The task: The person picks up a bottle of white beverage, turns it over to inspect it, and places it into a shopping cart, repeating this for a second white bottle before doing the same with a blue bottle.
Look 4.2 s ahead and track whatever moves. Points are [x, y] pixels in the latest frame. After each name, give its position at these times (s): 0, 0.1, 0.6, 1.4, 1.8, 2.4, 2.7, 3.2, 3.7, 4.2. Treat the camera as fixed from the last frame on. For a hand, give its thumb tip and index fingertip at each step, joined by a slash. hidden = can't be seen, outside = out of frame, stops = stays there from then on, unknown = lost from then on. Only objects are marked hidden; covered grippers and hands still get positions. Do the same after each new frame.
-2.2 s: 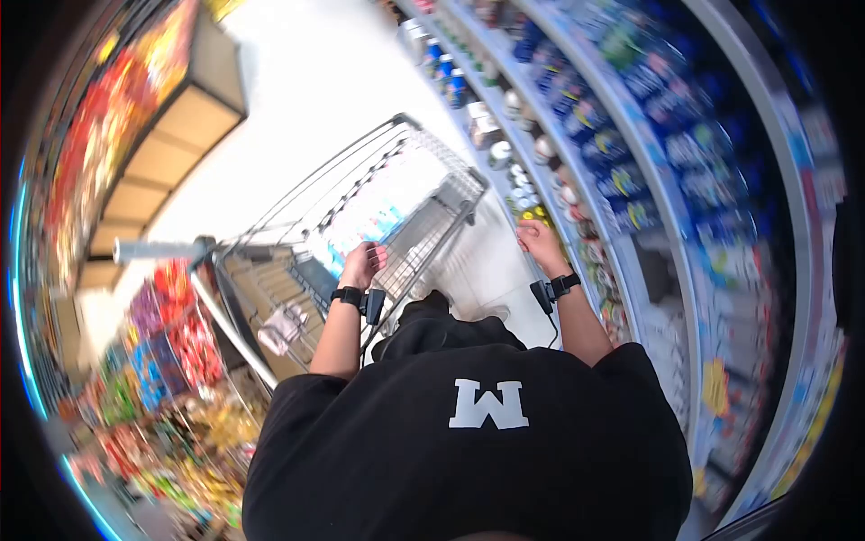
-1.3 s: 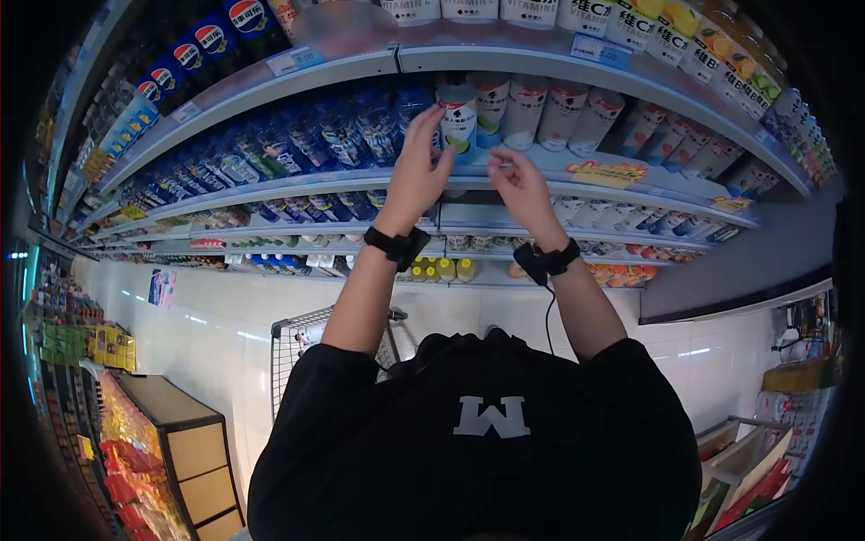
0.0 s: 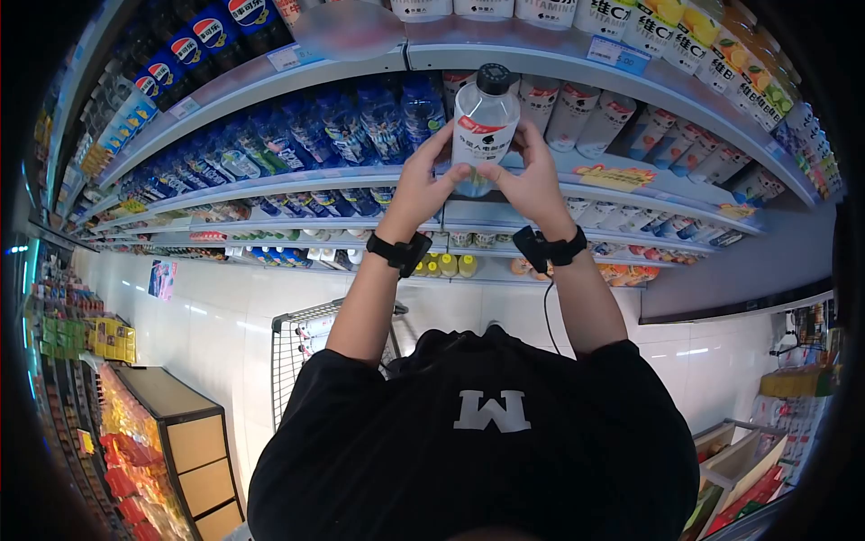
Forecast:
white lime-label drink bottle: [482, 128] [474, 147] [467, 176] [469, 173] [479, 170] [478, 175] [476, 175] [476, 173] [475, 172] [466, 168]
left hand: [471, 167]/[457, 125] [467, 175]/[457, 147] [450, 183]/[450, 172] [445, 185]/[453, 179] [460, 185]/[456, 172] [459, 192]/[467, 175] [455, 190]/[466, 177] [450, 187]/[447, 171] [453, 187]/[445, 168] [443, 179]/[439, 163]
right hand: [477, 167]/[499, 118] [473, 179]/[492, 135] [489, 177]/[477, 161] [489, 181]/[469, 176] [498, 183]/[489, 162] [491, 185]/[486, 163] [500, 182]/[484, 162] [482, 189]/[479, 165] [480, 185]/[482, 158] [471, 183]/[474, 157]

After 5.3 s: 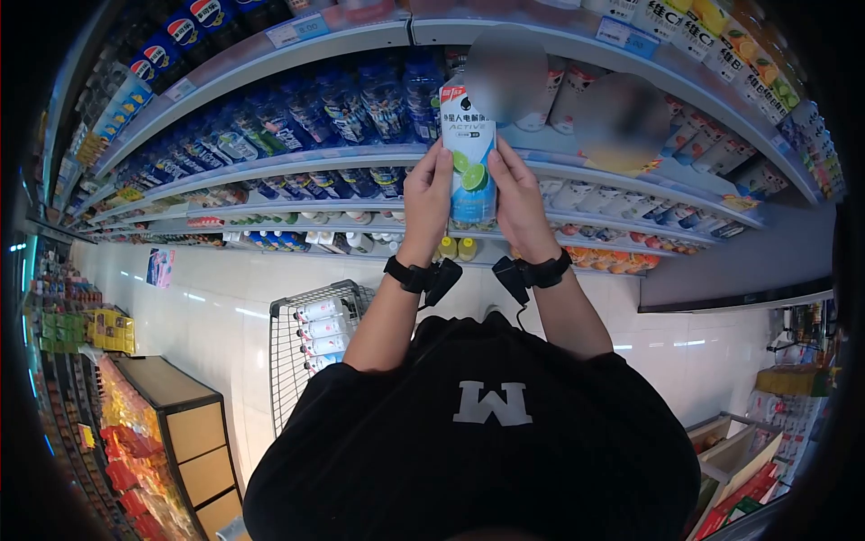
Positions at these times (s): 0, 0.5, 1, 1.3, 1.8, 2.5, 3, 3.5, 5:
white lime-label drink bottle: [469, 151] [354, 195] [245, 386] [269, 416] [318, 404] [323, 412] stops
left hand: [446, 152]/[452, 139] [345, 217]/[336, 199] [249, 397]/[247, 392] [275, 420]/[269, 420] [326, 406]/[327, 411] [340, 413]/[340, 418] [340, 412]/[337, 417] [351, 416]/[351, 418] [416, 179]/[410, 165]
right hand: [492, 155]/[486, 132] [377, 199]/[369, 169] [249, 386]/[240, 371] [273, 418]/[265, 407] [324, 404]/[320, 401] [331, 411]/[325, 401] [331, 405]/[324, 396] [333, 390]/[332, 383] [499, 203]/[494, 191]

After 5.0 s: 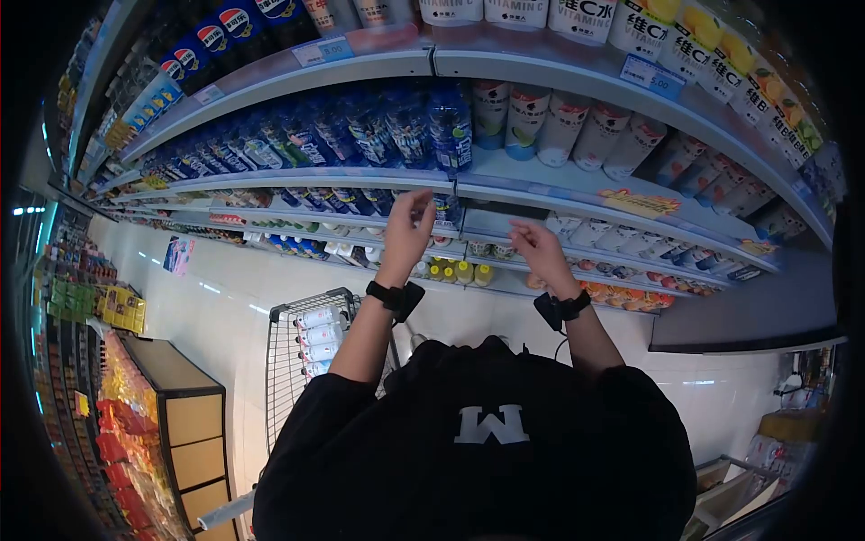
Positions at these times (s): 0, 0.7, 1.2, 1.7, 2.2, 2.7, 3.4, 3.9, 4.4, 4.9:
blue Mizone drink bottle: [451, 130] [453, 123] [454, 138] [440, 172] [452, 154] [458, 157] stops
left hand: [433, 208]/[428, 194] [445, 161]/[426, 138] [440, 165]/[424, 136] [417, 179]/[423, 172] [427, 151]/[441, 158] [440, 165]/[440, 156] [426, 165]/[436, 154] [441, 174]/[426, 145] [440, 178]/[433, 152] [439, 174]/[435, 152]
right hand: [513, 237]/[510, 224] [450, 159]/[471, 128] [447, 169]/[474, 128] [441, 197]/[464, 171] [468, 164]/[459, 151] [483, 169]/[476, 152] [468, 174]/[466, 156] [469, 175]/[479, 153] [468, 178]/[482, 154] [464, 183]/[474, 159]

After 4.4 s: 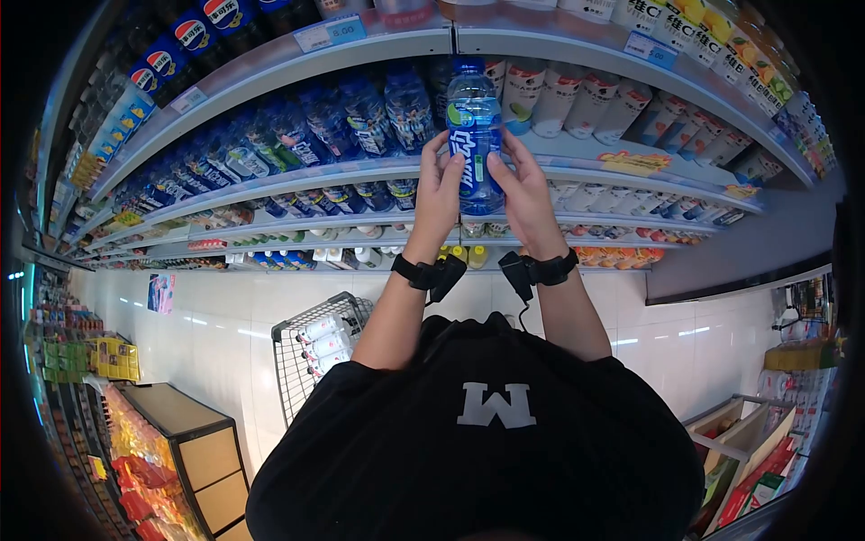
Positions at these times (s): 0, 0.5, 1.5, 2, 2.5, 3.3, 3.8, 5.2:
blue Mizone drink bottle: [474, 138] [478, 137] [447, 178] [301, 347] [300, 424] [320, 418] [317, 420] [269, 408]
metal wire shopping cart: [315, 352] [315, 352] [315, 352] [315, 352] [315, 352] [315, 352] [315, 352] [272, 437]
left hand: [465, 156]/[448, 133] [464, 152]/[451, 131] [455, 201]/[439, 183] [312, 368]/[300, 361] [307, 425]/[307, 421] [339, 412]/[336, 419] [339, 412]/[332, 431] [358, 527]/[370, 532]
right hand: [497, 153]/[499, 130] [494, 158]/[493, 135] [475, 203]/[465, 169] [315, 365]/[303, 350] [307, 424]/[307, 419] [343, 407]/[344, 398] [340, 409]/[328, 401] [324, 349]/[327, 350]

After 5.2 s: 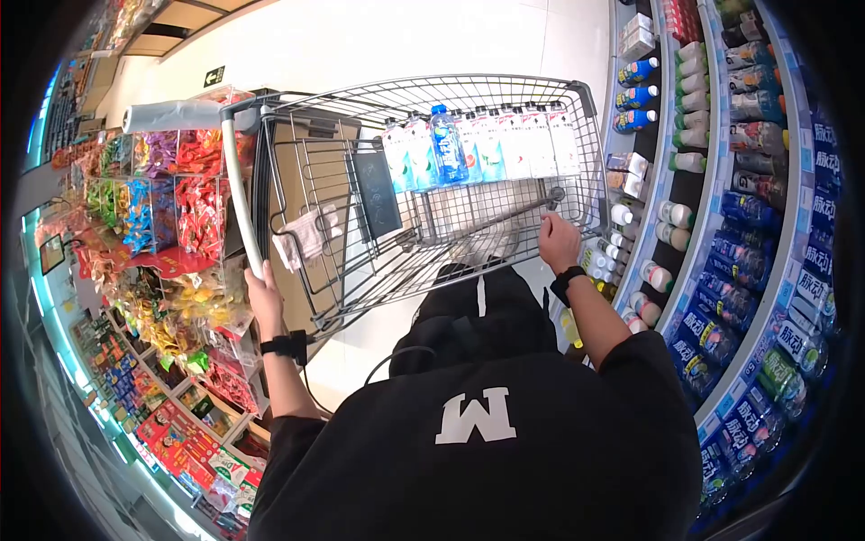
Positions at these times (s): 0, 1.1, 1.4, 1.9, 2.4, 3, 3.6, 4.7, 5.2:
blue Mizone drink bottle: [694, 501] [694, 501] [694, 501] [694, 501] [694, 501] [683, 512] [684, 504] [657, 501] [650, 513]
metal wire shopping cart: [419, 196] [424, 87] [593, 306] stops
left hand: [264, 262]/[260, 271] [296, 115]/[279, 102] [526, 98]/[526, 95] [655, 309]/[658, 299] [647, 452]/[654, 446] [675, 528]/[698, 526] [668, 519]/[691, 527] [653, 517]/[670, 500] [643, 526]/[667, 513]
right hand: [548, 219]/[545, 219] [546, 145]/[541, 144] [615, 228]/[609, 223] [623, 416]/[628, 408] [606, 477]/[614, 473] [666, 517]/[672, 529] [670, 505]/[680, 514] [637, 530]/[656, 512] [628, 537]/[644, 521]

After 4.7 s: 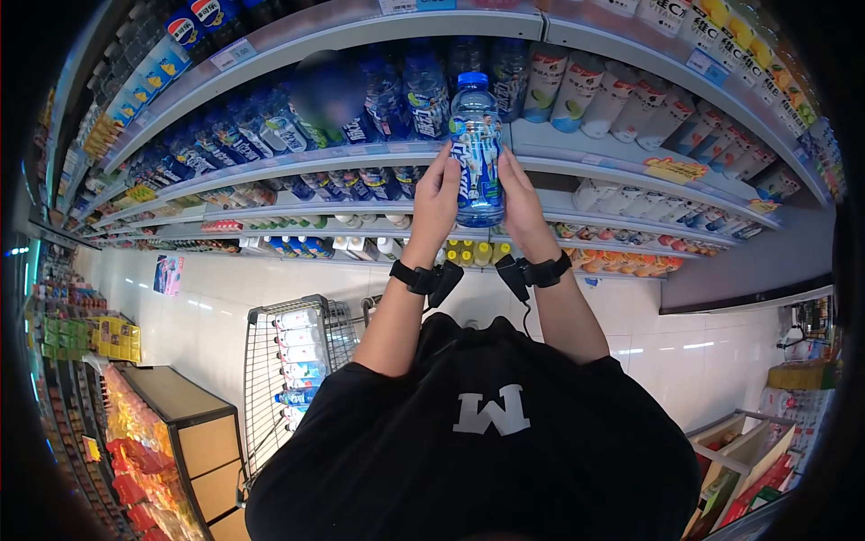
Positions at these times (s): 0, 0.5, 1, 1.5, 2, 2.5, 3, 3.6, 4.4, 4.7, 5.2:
blue Mizone drink bottle: [476, 151] [490, 147] [485, 146] [474, 136] [487, 135] [482, 131] [488, 137] [477, 150] [477, 145] [445, 157] [283, 263]
left hand: [460, 162]/[453, 145] [476, 163]/[462, 136] [471, 167]/[454, 139] [476, 160]/[458, 133] [476, 143]/[468, 122] [475, 140]/[467, 122] [480, 150]/[467, 126] [467, 158]/[463, 139] [454, 150]/[455, 134] [428, 165]/[421, 144] [234, 313]/[223, 303]
right hand: [505, 154]/[485, 142] [527, 154]/[500, 149] [511, 152]/[487, 147] [495, 148]/[495, 124] [514, 139]/[501, 122] [502, 140]/[510, 111] [503, 147]/[490, 131] [494, 161]/[501, 131] [498, 166]/[506, 138] [467, 174]/[470, 146] [243, 303]/[237, 288]

